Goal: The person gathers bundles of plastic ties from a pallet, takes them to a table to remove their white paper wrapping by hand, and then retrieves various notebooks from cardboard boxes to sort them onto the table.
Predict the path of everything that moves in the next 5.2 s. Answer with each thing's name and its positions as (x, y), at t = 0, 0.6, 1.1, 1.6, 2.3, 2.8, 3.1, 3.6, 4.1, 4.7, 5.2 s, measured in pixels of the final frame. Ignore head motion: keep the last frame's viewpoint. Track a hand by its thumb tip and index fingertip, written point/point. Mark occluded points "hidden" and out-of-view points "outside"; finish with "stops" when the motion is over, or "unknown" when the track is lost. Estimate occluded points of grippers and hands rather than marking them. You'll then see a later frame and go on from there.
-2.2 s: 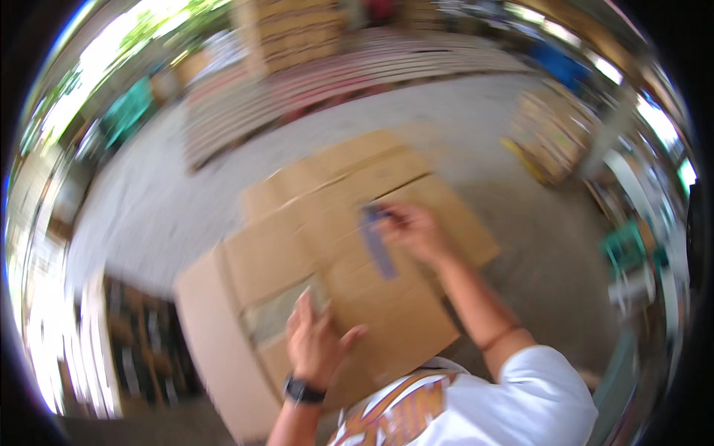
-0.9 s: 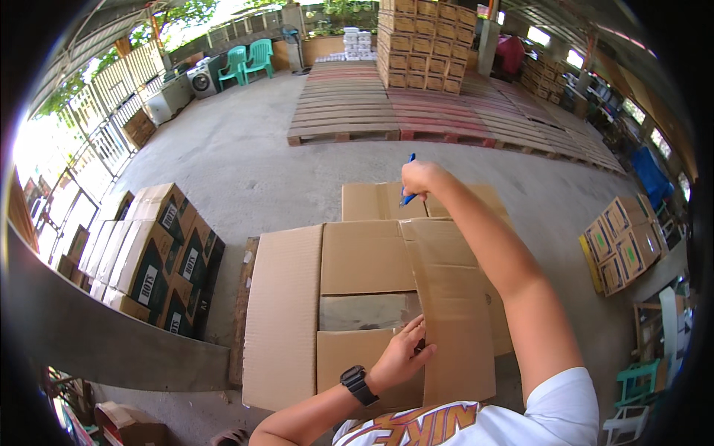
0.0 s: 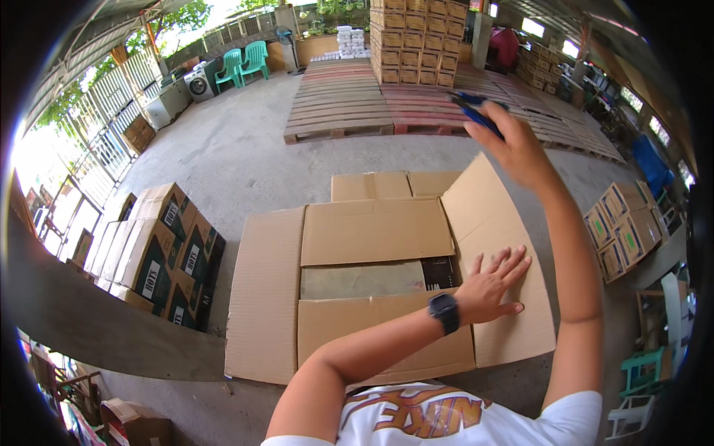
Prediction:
blue-handled cutting pliers: (477, 113) (465, 249) (425, 154) (431, 225) (443, 232) (429, 239) (426, 246) outside outside hidden hidden
large cardboard box of notebooks: (379, 284) (378, 285) (369, 294) (380, 289) (388, 254) (364, 261) (364, 261) (364, 261) hidden hidden hidden
stack of clear plastic sheets: (363, 280) (363, 280) (363, 280) (363, 280) (382, 264) (370, 263) (370, 269) (154, 410) outside hidden hidden
left hand: (520, 308)/(524, 259) (407, 335)/(403, 306) outside (397, 440)/(393, 418) (422, 345)/(407, 325) (412, 345)/(403, 327) (412, 351)/(400, 334) (267, 443)/(261, 422) outside unknown
right hand: (462, 136)/(471, 136) (458, 270)/(456, 254) (428, 169)/(429, 149) (425, 242)/(427, 227) (428, 242)/(428, 240) (420, 259)/(423, 244) (427, 269)/(420, 251) outside outside unknown

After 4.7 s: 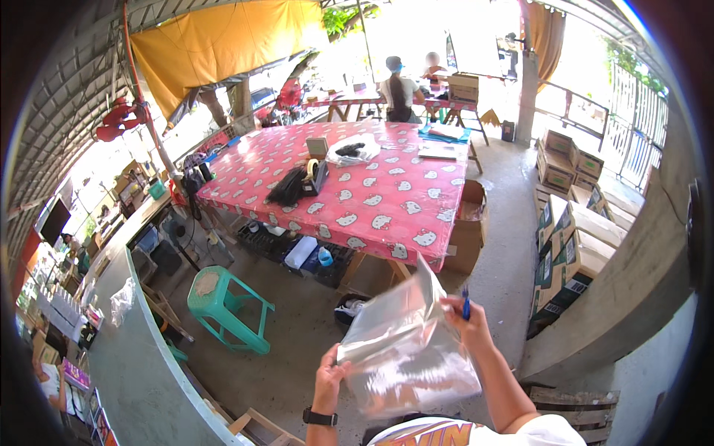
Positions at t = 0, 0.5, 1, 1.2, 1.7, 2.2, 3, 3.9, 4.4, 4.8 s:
blue-handled cutting pliers: (465, 304) (420, 160) (399, 210) (389, 206) (371, 188) (363, 184) (342, 174) (335, 158) hidden hidden
stack of clear plastic sheets: (404, 343) (374, 182) (361, 205) (354, 198) (344, 180) (335, 182) (335, 182) (335, 182) (335, 182) hidden
left hand: (349, 362)/(340, 348) (304, 286)/(302, 282) (311, 192)/(298, 188) (317, 184)/(297, 180) (315, 178)/(304, 180) (314, 184)/(300, 181) (295, 252)/(286, 250) (303, 279)/(294, 276) (338, 257)/(338, 253) (430, 334)/(436, 333)
right hand: (447, 314)/(445, 301) (403, 173)/(405, 160) (391, 221)/(394, 214) (380, 213)/(384, 206) (363, 194)/(366, 189) (358, 190)/(360, 189) (339, 174)/(341, 169) (346, 174)/(348, 167) (444, 230)/(445, 228) (476, 381)/(481, 379)

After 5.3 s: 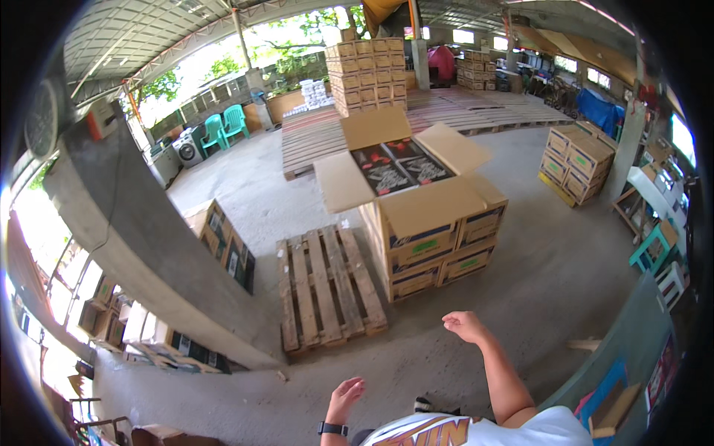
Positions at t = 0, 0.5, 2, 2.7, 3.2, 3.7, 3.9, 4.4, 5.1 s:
stack of black Jiujitsu spiral notebooks: (425, 169) (414, 156) (423, 132) (384, 161) (338, 208) (367, 197) (367, 201) (371, 186) (380, 163)
stack of black Jiujitsu spiral notebooks: (389, 180) (389, 180) (389, 180) (389, 180) (384, 183) (387, 176) (383, 170) (410, 136) (372, 180)
left hand: (357, 385)/(359, 380) (358, 250)/(352, 239) (405, 202)/(398, 183) (358, 186)/(364, 188) (326, 215)/(334, 204) (347, 215)/(352, 216) (347, 215)/(351, 217) (353, 205)/(360, 208) (345, 186)/(356, 189)
right hand: (444, 326)/(443, 321) (438, 171)/(443, 165) (434, 146)/(433, 150) (393, 160)/(390, 161) (393, 180)/(403, 184) (397, 165)/(395, 174) (391, 162)/(392, 172) (428, 131)/(421, 134) (387, 171)/(384, 168)

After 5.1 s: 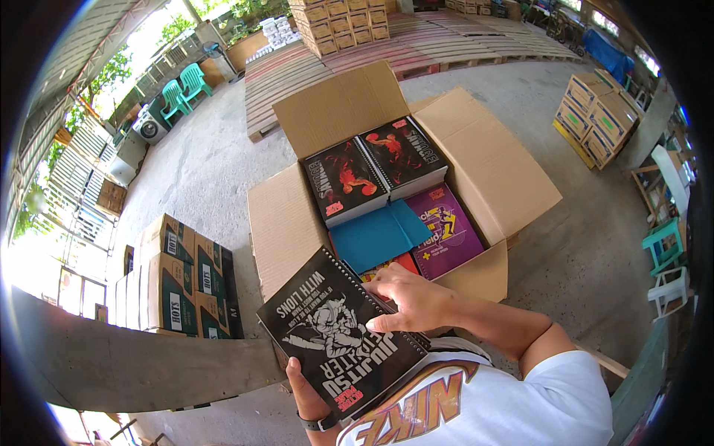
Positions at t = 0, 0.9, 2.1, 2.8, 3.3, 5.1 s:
stack of black Jiujitsu spiral notebooks: (348, 346) outside hidden hidden hidden hidden
stack of black Jiujitsu spiral notebooks: (338, 331) outside hidden hidden hidden hidden
left hand: (285, 359)/(311, 334) outside unknown
right hand: (370, 325)/(366, 277) outside unknown

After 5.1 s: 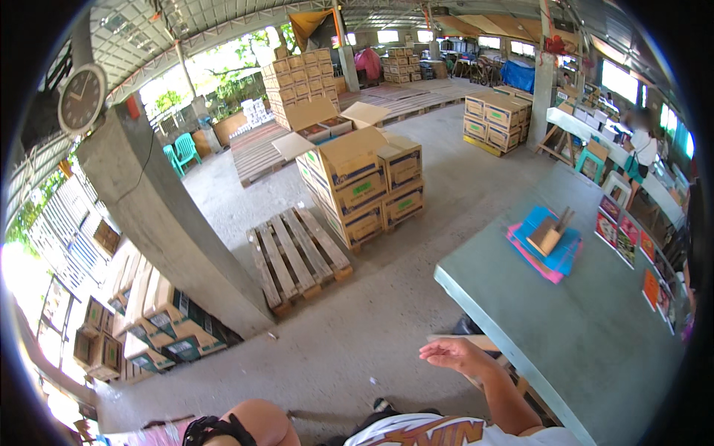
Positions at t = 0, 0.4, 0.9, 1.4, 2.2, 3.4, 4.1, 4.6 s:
stack of black-and-red Savage spiral notebooks: hidden (304, 128) (304, 128) (305, 129) (303, 127) (303, 129) (302, 122) (356, 282)
stack of black-and-red Savage spiral notebooks: hidden (324, 119) (324, 119) (326, 120) (324, 120) (324, 114) (329, 97) (261, 186)
right hand: (429, 360)/(421, 352) (416, 230)/(416, 229) (352, 113)/(348, 118) (333, 125)/(331, 133) (326, 127)/(324, 137) (331, 116)/(327, 125) (341, 105)/(340, 104) (283, 173)/(274, 177)

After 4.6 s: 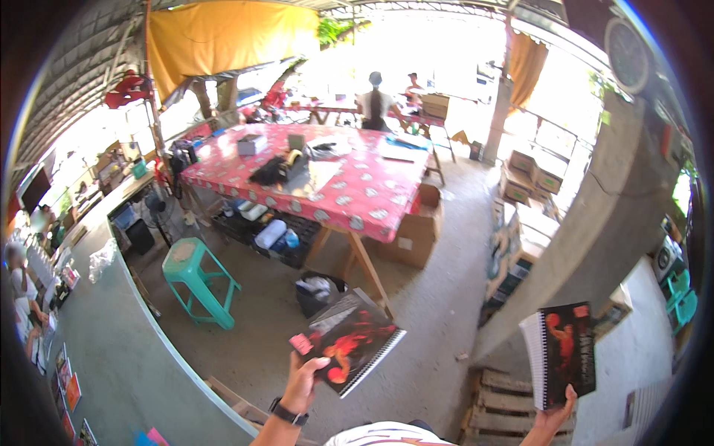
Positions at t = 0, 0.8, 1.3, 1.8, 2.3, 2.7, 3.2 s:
stack of black-and-red Savage spiral notebooks: (347, 342) (182, 254) (190, 187) (225, 164) stops
stack of black-and-red Savage spiral notebooks: (563, 355) (266, 169) (240, 154) (250, 135) (234, 137) (220, 140) (228, 132)
left hand: (327, 363)/(322, 339) (178, 256)/(180, 256) (184, 185)/(186, 186) (213, 159)/(218, 161) (219, 149)/(224, 151) (218, 139)/(224, 141) (229, 127)/(235, 125)
right hand: (566, 393)/(569, 380) (280, 170)/(279, 169) (246, 152)/(247, 152) (250, 137)/(257, 137) (230, 140)/(238, 140) (212, 138)/(221, 137) (226, 136)/(230, 139)

